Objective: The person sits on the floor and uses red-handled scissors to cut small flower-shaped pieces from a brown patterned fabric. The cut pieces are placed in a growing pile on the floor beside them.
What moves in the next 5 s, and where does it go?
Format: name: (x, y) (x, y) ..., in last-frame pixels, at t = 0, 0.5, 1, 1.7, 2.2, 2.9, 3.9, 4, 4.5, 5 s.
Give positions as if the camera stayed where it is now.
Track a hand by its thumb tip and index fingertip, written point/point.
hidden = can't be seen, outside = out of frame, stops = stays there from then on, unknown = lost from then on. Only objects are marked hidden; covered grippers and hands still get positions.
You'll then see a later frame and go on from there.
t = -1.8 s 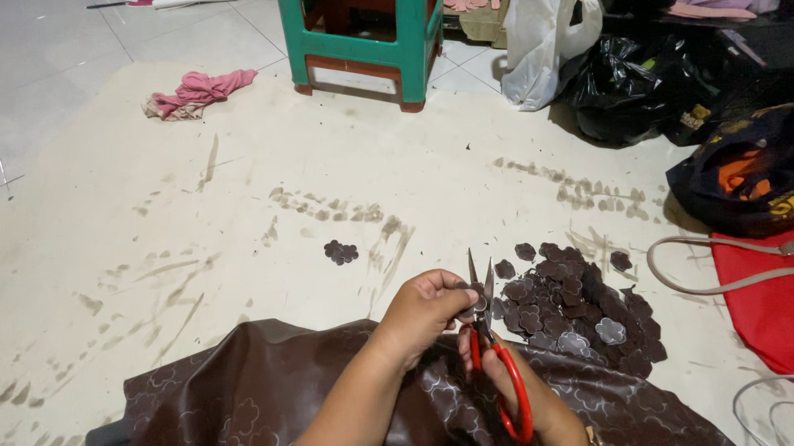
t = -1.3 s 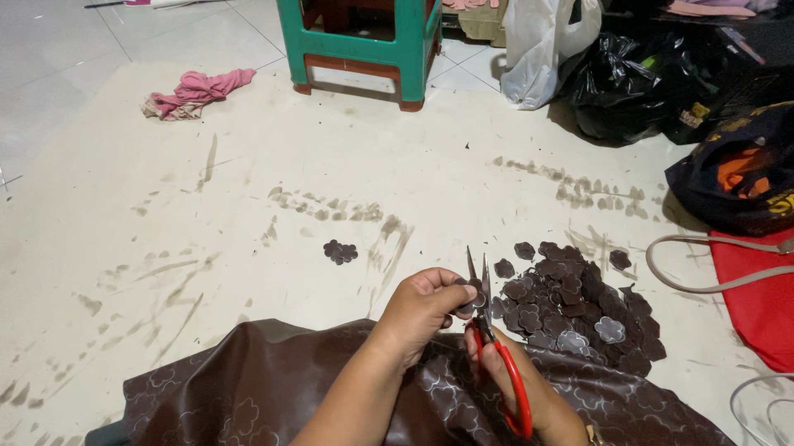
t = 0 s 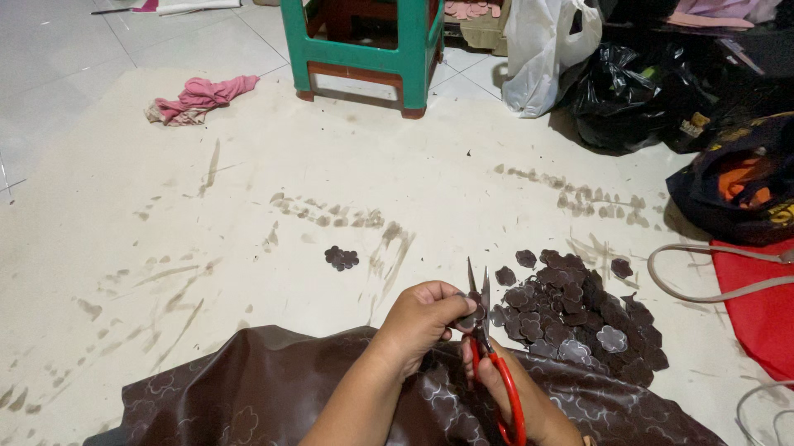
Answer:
red-handled scissors: (481, 333) (488, 326) (485, 325) (479, 324) (478, 324) (473, 326) (482, 323) (494, 321) (491, 330) (491, 340)
brown flower-shaped fabric piece: (470, 316) (477, 309) (471, 305) (464, 306) (462, 305) (453, 298) (453, 296) (453, 289) (451, 285) (441, 278)
left hand: (470, 305)/(468, 309) (475, 301)/(472, 304) (469, 298)/(467, 300) (461, 296)/(464, 293) (460, 290)/(464, 295) (458, 289)/(459, 296) (458, 290)/(458, 292) (456, 293)/(460, 289) (447, 292)/(452, 278) (433, 283)/(441, 273)
right hand: (481, 355)/(463, 363) (485, 344)/(473, 358) (485, 342)/(476, 360) (476, 344)/(476, 363) (476, 343)/(479, 365) (476, 353)/(468, 368) (483, 340)/(473, 359) (489, 335)/(478, 356) (493, 348)/(478, 367) (496, 355)/(478, 380)

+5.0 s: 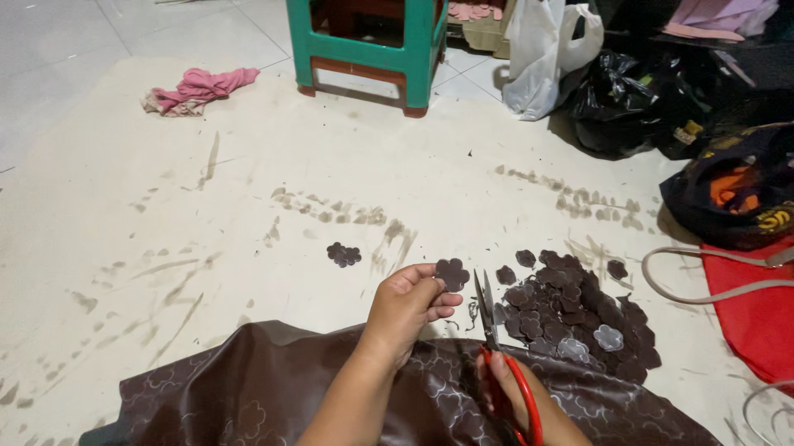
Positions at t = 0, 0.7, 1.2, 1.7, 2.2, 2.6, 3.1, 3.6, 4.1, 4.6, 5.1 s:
red-handled scissors: (490, 338) (497, 332) (550, 319) (574, 328) (578, 321) (574, 275) (541, 296) (577, 297) (589, 298) (487, 308) (488, 315)
brown flower-shaped fabric piece: (452, 275) (363, 244) (350, 256) stops
brown flower-shaped fabric piece: hidden hidden hidden hidden (520, 317) (503, 284) (497, 281) (494, 284) (502, 299) (469, 266) (471, 272)
left hand: (437, 281)/(444, 272) (366, 255)/(367, 251) (404, 282)/(370, 265) (524, 343)/(511, 323) (509, 314)/(504, 307) (486, 286)/(480, 271) (498, 295)/(495, 267) (476, 279)/(482, 260) (498, 299)/(499, 297) (463, 270)/(462, 266) (468, 275)/(466, 273)
right hand: (495, 353)/(477, 377) (500, 344)/(490, 367) (545, 325)/(531, 355) (566, 330)/(553, 361) (550, 323)/(546, 344) (517, 296)/(529, 300) (502, 296)/(512, 296) (531, 303)/(545, 310) (526, 307)/(541, 311) (474, 343)/(467, 343) (478, 348)/(469, 346)

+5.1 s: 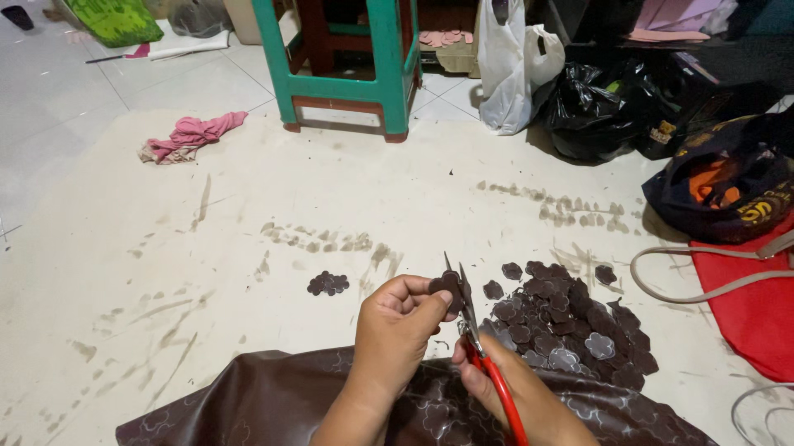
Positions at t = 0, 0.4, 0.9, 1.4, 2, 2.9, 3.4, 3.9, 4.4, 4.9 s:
left hand: (444, 294)/(443, 292) (447, 296)/(444, 295) (446, 294)/(445, 294) (457, 299)/(452, 300) (455, 298)/(454, 298) (462, 300)/(464, 304) (460, 298)/(461, 302) (450, 289)/(453, 297) (439, 288)/(442, 293) (443, 289)/(444, 296)
right hand: (461, 366)/(457, 365) (464, 367)/(461, 370) (467, 355)/(463, 374) (478, 362)/(455, 354) (479, 363)/(464, 367) (475, 346)/(464, 364) (475, 344)/(463, 364) (469, 345)/(463, 367) (463, 353)/(464, 375) (461, 352)/(458, 371)

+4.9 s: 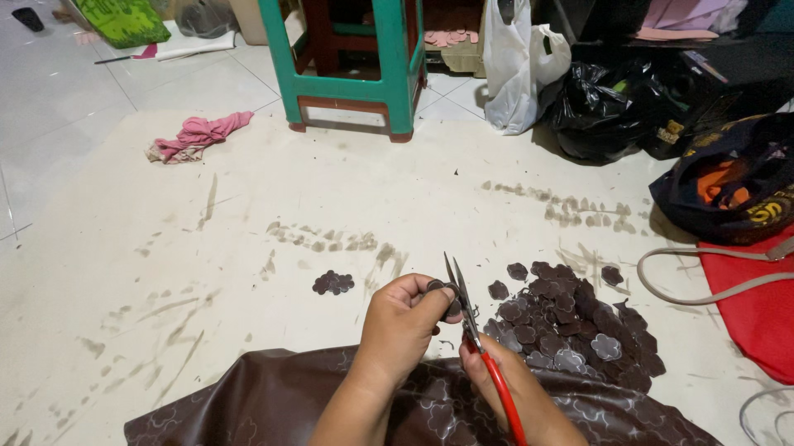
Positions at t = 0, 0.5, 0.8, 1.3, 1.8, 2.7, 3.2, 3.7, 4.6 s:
red-handled scissors: (470, 328) (469, 328) (469, 327) (468, 329) (470, 327) (472, 332) (516, 325) (518, 323) (529, 323)
brown flower-shaped fabric piece: (443, 297) (442, 299) (441, 298) (432, 293) (434, 292) (438, 291) (464, 324) (474, 329) (474, 329)
left hand: (448, 289)/(450, 296) (447, 290)/(450, 298) (446, 291)/(447, 297) (442, 290)/(444, 291) (412, 287)/(439, 286) (443, 296)/(445, 298) (465, 322)/(464, 326) (471, 326)/(457, 292) (470, 327)/(460, 326)
right hand: (466, 352)/(463, 371) (471, 352)/(472, 378) (467, 346)/(471, 375) (466, 350)/(472, 379) (472, 346)/(474, 376) (472, 355)/(466, 375) (490, 350)/(479, 345) (483, 350)/(481, 348) (494, 349)/(487, 351)

